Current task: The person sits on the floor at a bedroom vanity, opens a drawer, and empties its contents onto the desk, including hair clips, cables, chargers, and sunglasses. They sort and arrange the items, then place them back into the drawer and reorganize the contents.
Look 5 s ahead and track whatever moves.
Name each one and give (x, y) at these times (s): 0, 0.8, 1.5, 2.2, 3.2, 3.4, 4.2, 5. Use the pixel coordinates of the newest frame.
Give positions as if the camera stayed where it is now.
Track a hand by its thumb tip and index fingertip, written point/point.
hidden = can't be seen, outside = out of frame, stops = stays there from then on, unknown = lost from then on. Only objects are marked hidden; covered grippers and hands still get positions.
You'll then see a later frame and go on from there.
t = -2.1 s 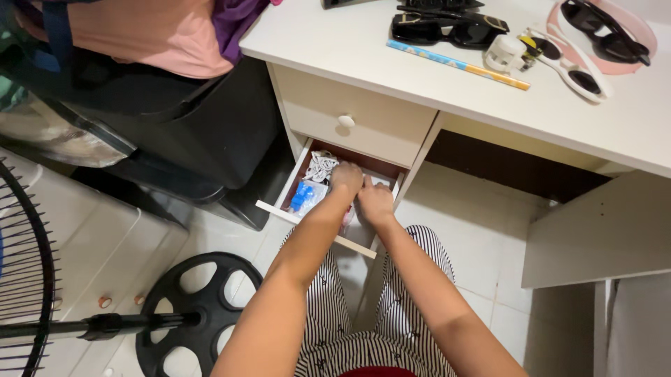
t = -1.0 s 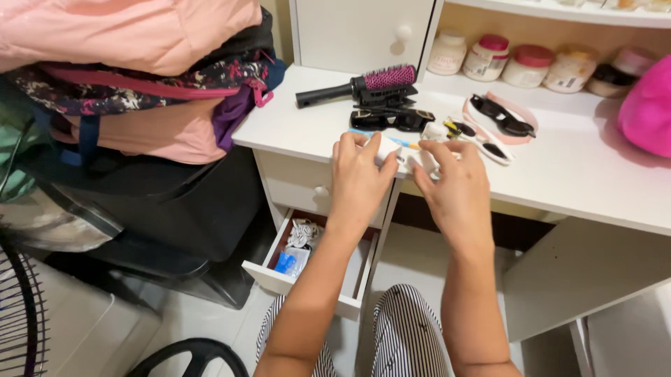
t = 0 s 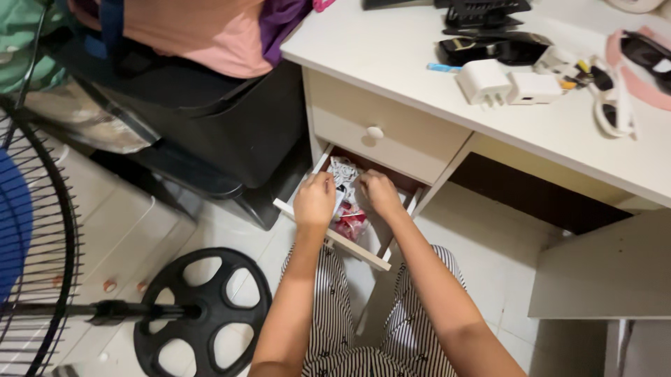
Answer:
clear packet with blue pieces and white card: hidden hidden (357, 199) (610, 130) (628, 76) stops
clear bag of pink and red hair clips: (350, 221) (350, 221) (350, 221) (350, 221) (349, 219) (349, 218) (377, 205) (560, 112)
left hand: (331, 179)/(329, 179) (324, 178)/(324, 176) (351, 212)/(357, 199) (535, 157)/(556, 147) (345, 190)/(342, 187) (343, 193)/(342, 188) (361, 206)/(363, 200) (554, 148)/(585, 124)
right hand: (362, 185)/(356, 180) (321, 190)/(334, 184) (373, 192)/(368, 188) (615, 163)/(610, 138) (354, 222)/(362, 208) (347, 223)/(360, 205) (405, 201)/(399, 194) (614, 155)/(616, 140)

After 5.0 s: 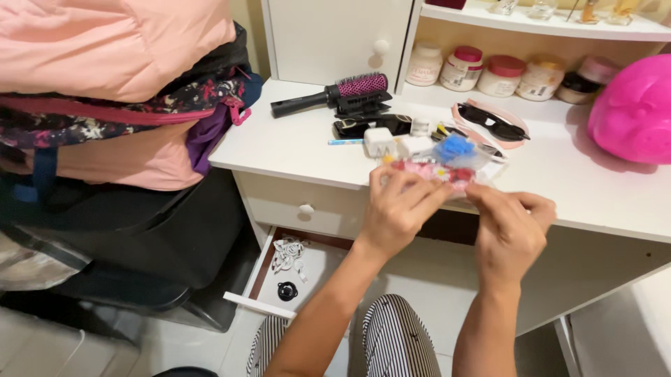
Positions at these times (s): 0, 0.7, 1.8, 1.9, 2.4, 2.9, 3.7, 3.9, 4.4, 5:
clear bag of pink and red hair clips: (432, 175) (443, 160) stops
small white USB cable: (300, 270) hidden hidden hidden (299, 213) (311, 182) (329, 136) stops
coiled black cable: (286, 291) hidden hidden hidden hidden hidden hidden hidden hidden (331, 227)
left hand: (437, 201)/(449, 181) (293, 246)/(293, 246) (302, 272)/(299, 272) (304, 272)/(303, 272) (320, 241)/(306, 214) (319, 146)/(319, 120) (297, 254)/(292, 245) (295, 258)/(297, 251) (302, 267)/(296, 264) (321, 237)/(321, 219)
right hand: (478, 196)/(473, 186) (341, 273)/(331, 271) (295, 280)/(293, 270) (297, 279)/(296, 273) (314, 256)/(309, 238) (327, 157)/(319, 129) (287, 270)/(287, 275) (299, 273)/(296, 280) (315, 320)/(299, 317) (342, 239)/(344, 224)

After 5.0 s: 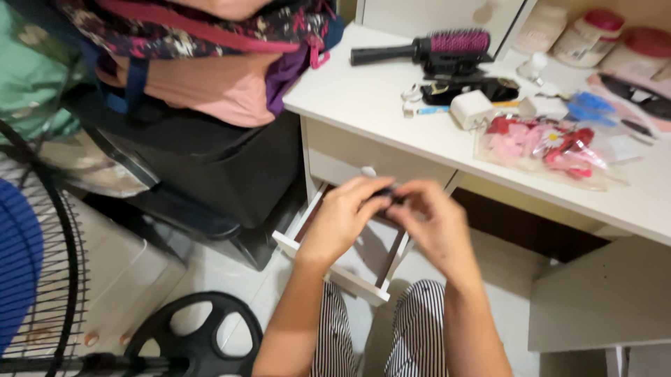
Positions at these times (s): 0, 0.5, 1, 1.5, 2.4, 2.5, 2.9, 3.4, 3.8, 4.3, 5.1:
coiled black cable: (389, 196) (389, 98) stops
small coiled white cable: hidden hidden hidden (336, 221) (355, 92) (358, 71) stops
bundled white cable: hidden hidden hidden (346, 221) (387, 97) (396, 71) stops
looped white cable: hidden hidden hidden hidden hidden hidden hidden (328, 229) (341, 215) (401, 86) (381, 84)
left hand: (380, 204)/(384, 186) (367, 123)/(386, 93) (326, 210)/(333, 205) (336, 224)/(338, 216) (382, 96)/(394, 66) (358, 134)/(373, 115) (320, 215)/(331, 213) (321, 223)/(331, 219) (346, 225)/(346, 205) (377, 105)/(383, 92) (328, 207)/(335, 205)
right hand: (399, 211)/(404, 196) (407, 136)/(395, 133) (341, 215)/(333, 199) (342, 229)/(339, 213) (429, 113)/(423, 56) (426, 149)/(426, 116) (343, 227)/(333, 218) (338, 231)/(335, 223) (354, 217)/(351, 210) (414, 104)/(416, 97) (352, 246)/(342, 233)

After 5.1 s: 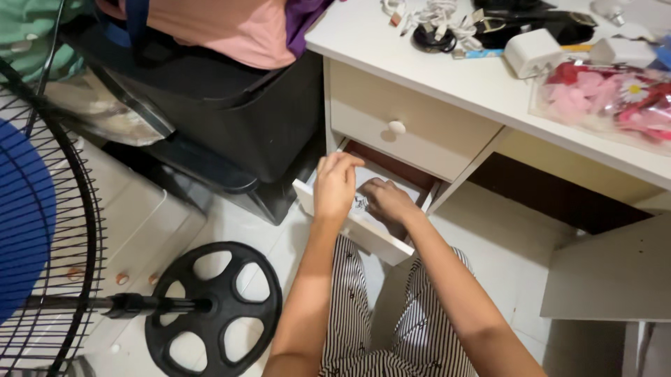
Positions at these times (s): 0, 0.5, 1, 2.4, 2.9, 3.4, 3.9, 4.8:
coiled white charging cable: (362, 201) (379, 188) (439, 73) (450, 12) (450, 12) (450, 12) (450, 12) hidden
white cable bundle with plug: hidden hidden hidden hidden (405, 97) (427, 7) stops
large coil of thick white cable: hidden hidden hidden hidden (366, 200) (360, 204) (357, 206) outside
left hand: (351, 164)/(358, 162) (370, 187)/(365, 167) (420, 88)/(422, 72) (359, 182)/(359, 167) (387, 107)/(389, 89) (378, 108)/(373, 92) (354, 187)/(354, 183) (463, 46)/(476, 8)
right hand: (372, 206)/(362, 192) (382, 199)/(378, 178) (455, 93)/(454, 64) (360, 191)/(358, 182) (444, 126)/(458, 89) (392, 165)/(385, 157) (358, 215)/(347, 195) (476, 31)/outside

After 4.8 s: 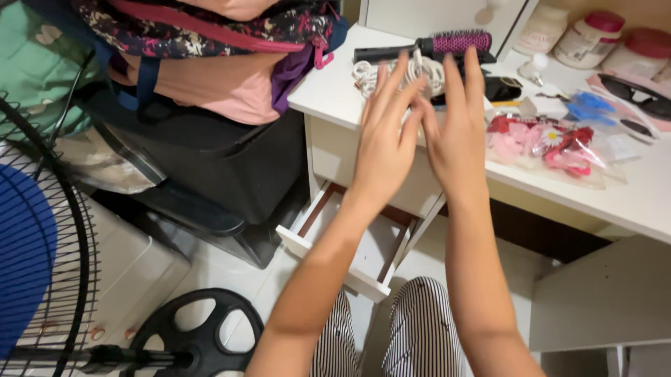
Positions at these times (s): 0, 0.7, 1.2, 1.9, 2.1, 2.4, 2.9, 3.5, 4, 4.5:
white drawer with brown inner sides: (354, 236) (349, 237) (348, 239) (344, 282) (353, 275) (402, 283) (613, 262) outside outside outside
clear packet with blue pieces and white card: (593, 112) (593, 112) (593, 112) (593, 112) (593, 112) (593, 112) (593, 112) (593, 112) (593, 112) (568, 107)
clear bag of pink and red hair clips: (542, 147) (542, 147) (542, 147) (542, 147) (542, 147) (542, 147) (542, 147) (542, 147) (524, 155) (470, 141)
left hand: (416, 111)/(423, 84) (331, 249)/(286, 246) (339, 259)/(297, 259) (325, 339)/(267, 357) (329, 365)/(267, 351) outside/(336, 373) (507, 376)/(480, 344) (652, 369)/(587, 323) (509, 224)/(548, 201) (521, 181)/(553, 168)
right hand: (426, 99)/(446, 56) (373, 303)/(360, 283) (373, 299)/(355, 278) outside/(351, 354) outside outside outside/(652, 363) outside outside outside

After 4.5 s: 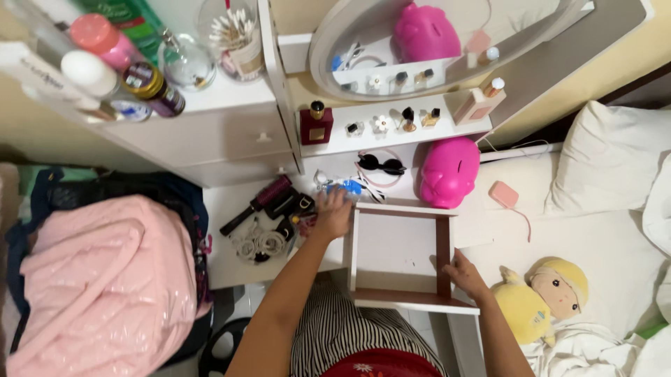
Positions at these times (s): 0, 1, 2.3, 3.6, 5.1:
white drawer with brown inner sides: (404, 254) (396, 261) (387, 233) stops
clear packet with blue pieces and white card: (344, 188) hidden (310, 189) stops
clear bag of pink and red hair clips: (309, 223) (327, 229) (327, 229) (322, 201) (400, 229)
black sunglasses: (381, 164) (345, 176) (337, 174) (347, 172) (347, 172)
pink headband: (380, 169) (358, 177) (350, 175) stops
left hand: (345, 215)/(357, 197) (350, 188)/(355, 188) (326, 205)/(339, 197) (315, 210)/(310, 194) (405, 233)/(387, 221)
right hand: (443, 265)/(443, 247) (442, 273)/(446, 249) (433, 220)/(434, 209) (340, 200)/(335, 192) (444, 235)/(441, 231)

